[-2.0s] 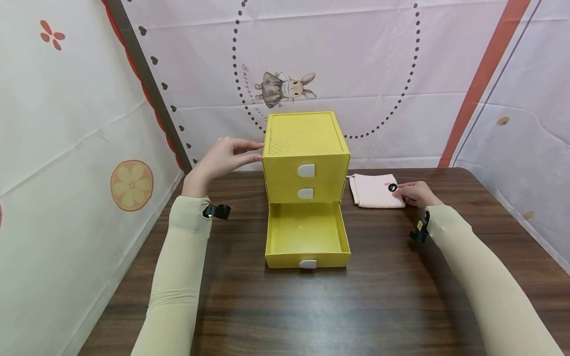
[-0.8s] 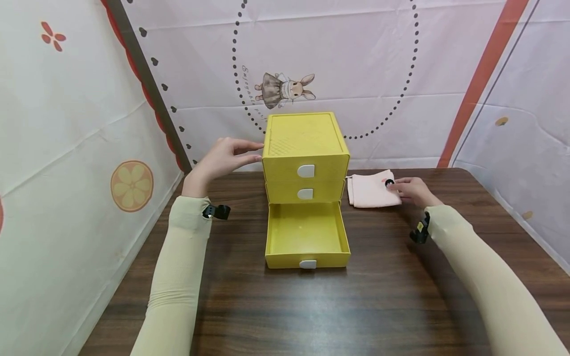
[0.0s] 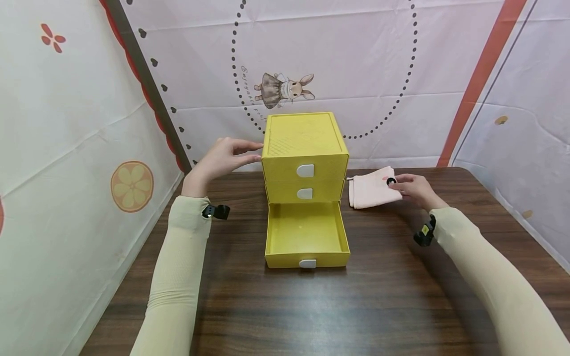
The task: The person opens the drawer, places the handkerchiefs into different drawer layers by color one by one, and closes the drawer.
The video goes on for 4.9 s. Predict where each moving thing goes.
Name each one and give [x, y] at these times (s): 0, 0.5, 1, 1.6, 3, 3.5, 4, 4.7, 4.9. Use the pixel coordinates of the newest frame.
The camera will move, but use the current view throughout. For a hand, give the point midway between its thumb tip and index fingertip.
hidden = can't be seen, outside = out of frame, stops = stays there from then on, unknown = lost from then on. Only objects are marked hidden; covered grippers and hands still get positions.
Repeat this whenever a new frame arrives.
folded pink handkerchief: [374, 189] [377, 188] [382, 189] [388, 193] [397, 202] [386, 203] [373, 206] [354, 211] [348, 214]
right hand: [388, 182] [392, 182] [398, 182] [403, 184] [409, 190] [397, 191] [384, 192] [363, 197] [357, 199]

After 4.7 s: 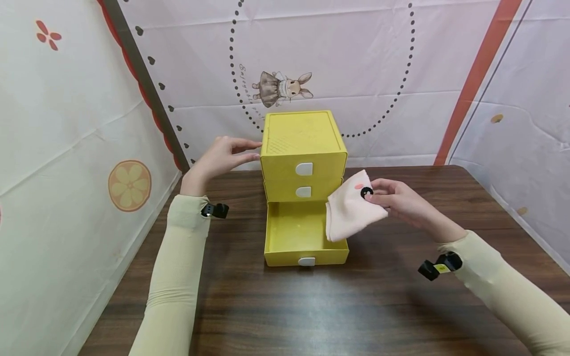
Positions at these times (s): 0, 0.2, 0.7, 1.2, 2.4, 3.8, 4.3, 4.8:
folded pink handkerchief: [353, 209] [346, 211] [333, 216] [325, 218] [304, 219] [306, 227] stops
right hand: [362, 195] [355, 197] [343, 202] [334, 205] [311, 208] [318, 219] [321, 219] [322, 221]

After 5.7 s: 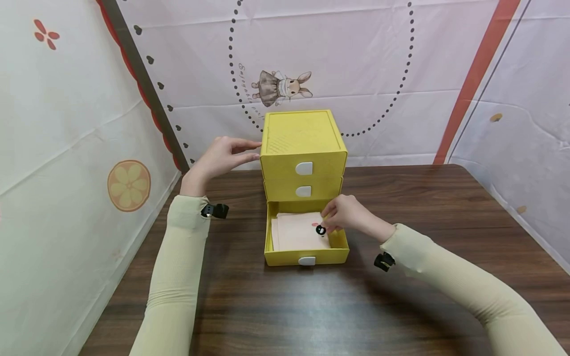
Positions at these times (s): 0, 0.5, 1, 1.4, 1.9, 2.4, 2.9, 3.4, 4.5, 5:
yellow drawer with white handle: [305, 237] [305, 237] [305, 237] [305, 237] [305, 237] [305, 237] [305, 237] [306, 236] [305, 228] [304, 224]
right hand: [319, 222] [321, 222] [323, 230] [320, 242] [317, 259] [314, 269] [313, 272] [312, 271] [311, 248] [309, 240]

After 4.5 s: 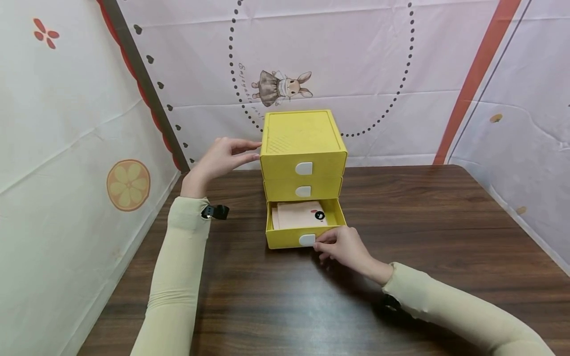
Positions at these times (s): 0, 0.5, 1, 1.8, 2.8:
yellow drawer with white handle: [305, 228] [304, 224] [303, 220] [303, 216] [301, 210]
right hand: [310, 248] [308, 240] [307, 233] [306, 226] [306, 218]

